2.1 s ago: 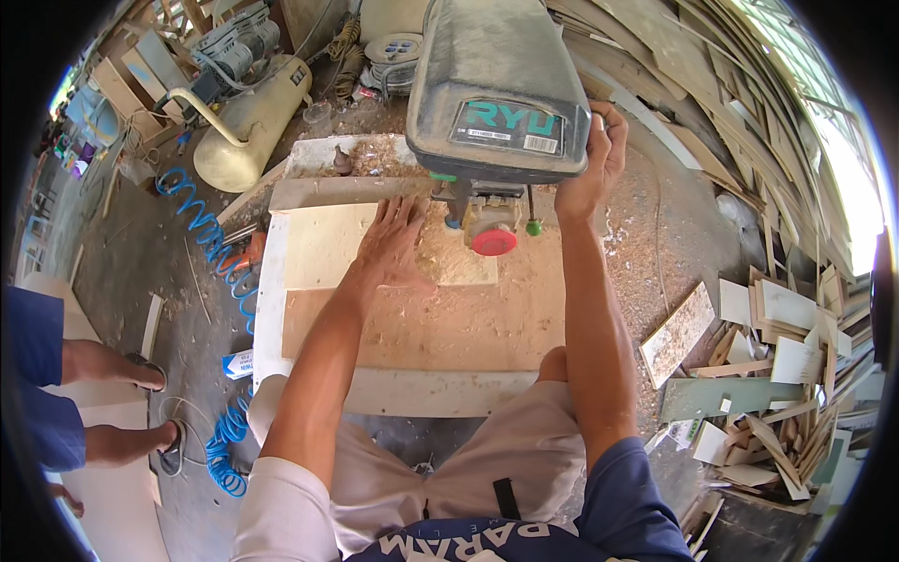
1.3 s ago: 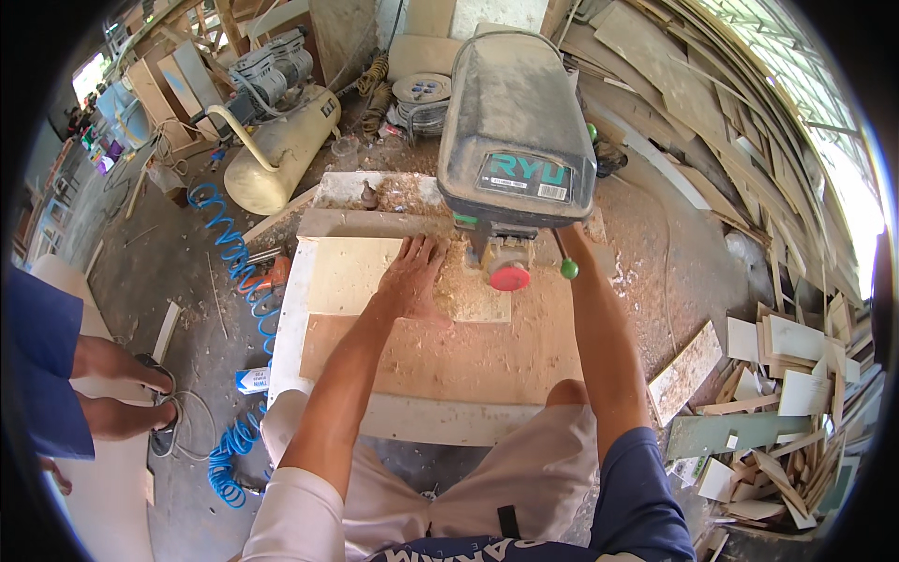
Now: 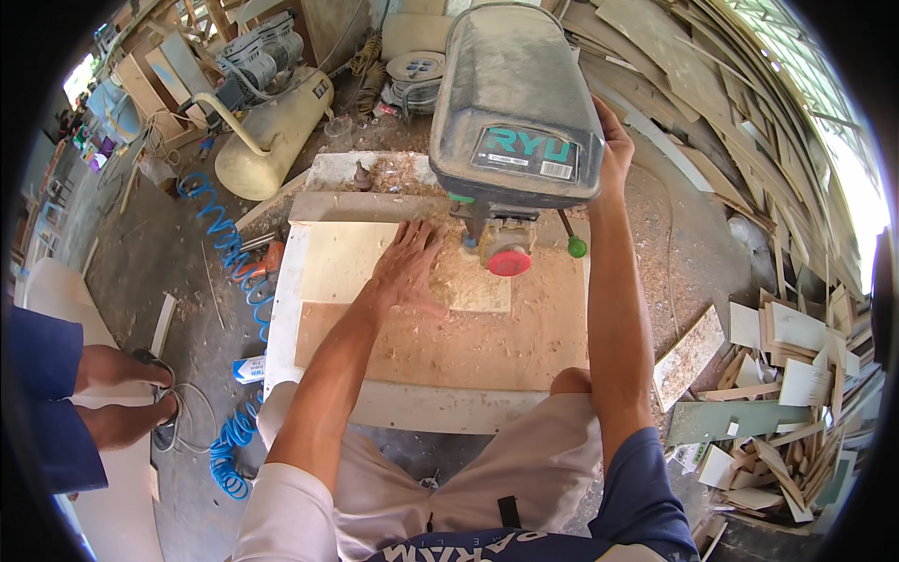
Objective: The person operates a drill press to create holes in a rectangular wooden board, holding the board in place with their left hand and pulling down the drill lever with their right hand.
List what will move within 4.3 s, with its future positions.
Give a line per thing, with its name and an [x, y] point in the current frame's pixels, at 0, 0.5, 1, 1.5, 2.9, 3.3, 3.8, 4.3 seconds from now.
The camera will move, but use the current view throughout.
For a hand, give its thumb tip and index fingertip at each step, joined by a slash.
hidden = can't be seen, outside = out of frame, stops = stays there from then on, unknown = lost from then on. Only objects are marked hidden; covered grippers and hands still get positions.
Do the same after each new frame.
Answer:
rectangular light wooden board: [407, 267] [405, 265] [401, 267] [401, 289] [358, 303] [364, 299] [369, 296] [314, 260]
drill press feed lever with green knobs: [587, 191] [584, 192] [579, 187] [560, 186] [527, 166] [529, 164] [521, 163] [528, 167]
left hand: [437, 311]/[440, 226] [437, 309]/[439, 225] [433, 310]/[433, 225] [426, 336]/[430, 247] [418, 270]/[418, 257] [419, 260]/[416, 255] [416, 275]/[391, 252] [302, 247]/[287, 217]
right hand: [576, 111]/[583, 95] [603, 135]/[606, 116] [586, 119]/[590, 105] [539, 172]/[528, 178] [523, 191]/[519, 197] stops

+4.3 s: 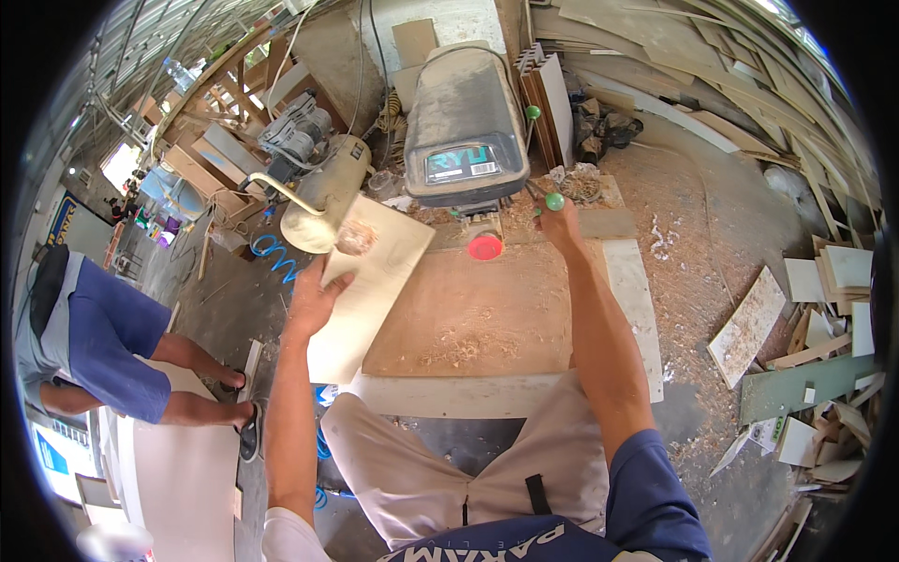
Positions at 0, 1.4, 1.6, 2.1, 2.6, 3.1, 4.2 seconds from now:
rectangular light wooden board: [362, 285] [548, 293] [545, 297] [547, 294] [554, 281] stops
drill press feed lever with green knobs: [537, 177] [537, 178] [532, 183] [535, 181] [539, 183] [554, 176] [557, 172]
left hand: [350, 275]/[337, 256] [527, 314]/[537, 319] [514, 342]/[477, 336] [520, 340]/[469, 279] [528, 325]/[465, 276] [530, 323]/[468, 274] [495, 331]/[468, 256]
right hand: [536, 197]/[538, 204] [533, 204]/[533, 199] [532, 200]/[529, 201] [532, 203]/[532, 199] [536, 190]/[531, 195] [535, 150]/[530, 139] [550, 108]/[541, 113]

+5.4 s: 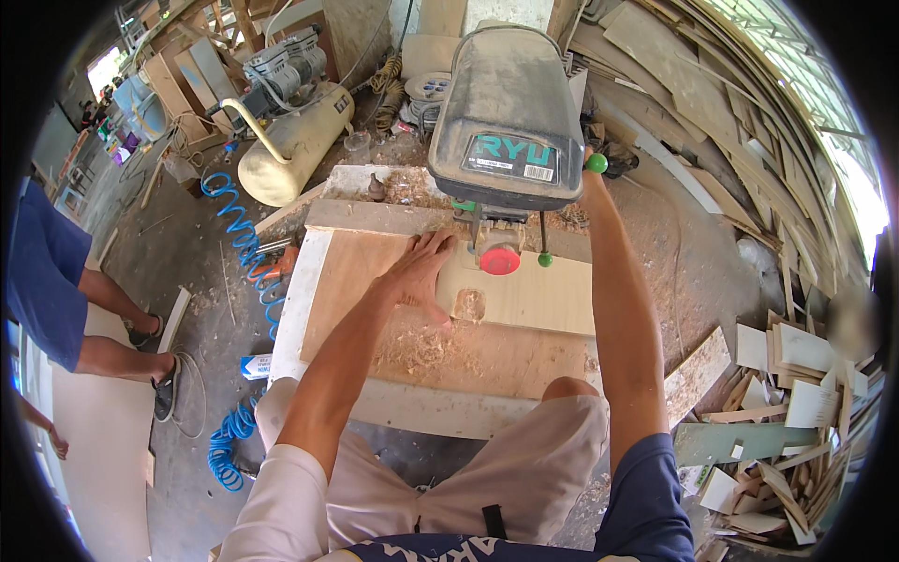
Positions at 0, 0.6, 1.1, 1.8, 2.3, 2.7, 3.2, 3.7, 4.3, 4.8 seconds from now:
drill press feed lever with green knobs: [582, 188] [578, 186] [587, 192] [584, 194] [583, 193] [585, 193] [586, 202] [592, 210] stops
left hand: [439, 323]/[454, 239] [439, 309]/[449, 242] [441, 311]/[452, 236] [443, 312]/[455, 234] [440, 313]/[451, 240] [443, 317]/[451, 236] [451, 317]/[454, 232] stops
right hand: [550, 151]/[546, 146] [545, 164]/[543, 173] [553, 150]/[545, 149] [556, 146]/[546, 141] [552, 149]/[547, 146] [559, 147]/[549, 144] [562, 130]/[559, 127] [576, 125]/[568, 118] [581, 122]/[570, 113] [583, 120]/[573, 114]

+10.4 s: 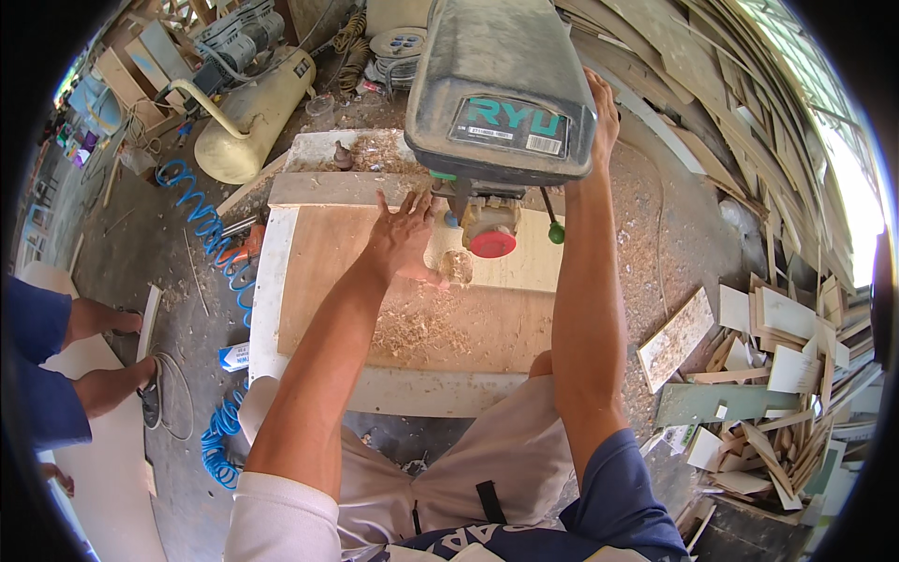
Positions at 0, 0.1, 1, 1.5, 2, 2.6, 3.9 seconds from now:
drill press feed lever with green knobs: [569, 177] [569, 177] [555, 101] [546, 98] [546, 96] [546, 101] [549, 103]
left hand: [435, 289]/[431, 197] [435, 290]/[430, 198] [433, 291]/[435, 215] [425, 286]/[416, 222] [426, 287]/[414, 204] [424, 285]/[409, 205] [428, 285]/[419, 214]

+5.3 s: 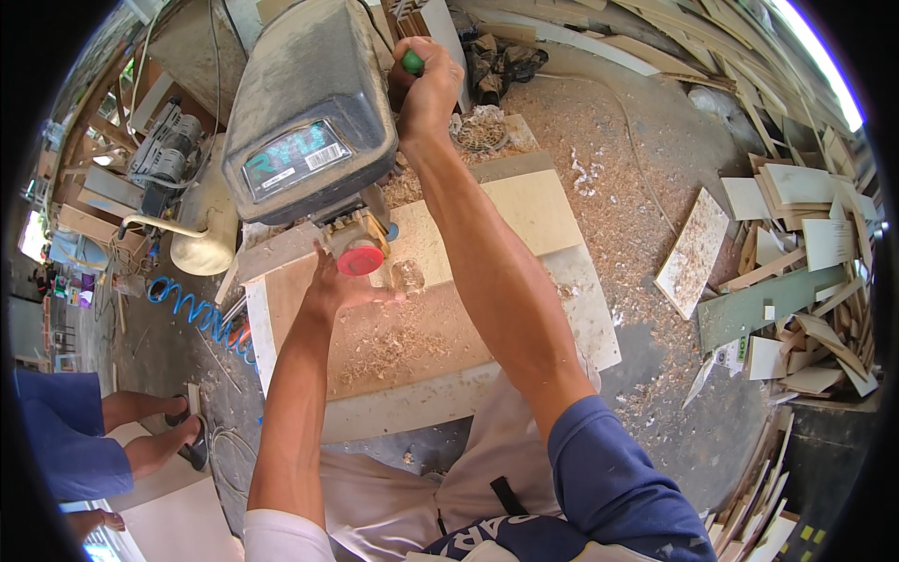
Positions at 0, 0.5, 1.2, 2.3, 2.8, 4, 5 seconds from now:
right hand: [422, 39]/[397, 60] [423, 41]/[398, 62] [422, 44]/[397, 63] [420, 52]/[398, 72] [421, 53]/[400, 69] [423, 59]/[401, 80] [420, 63]/[398, 81]

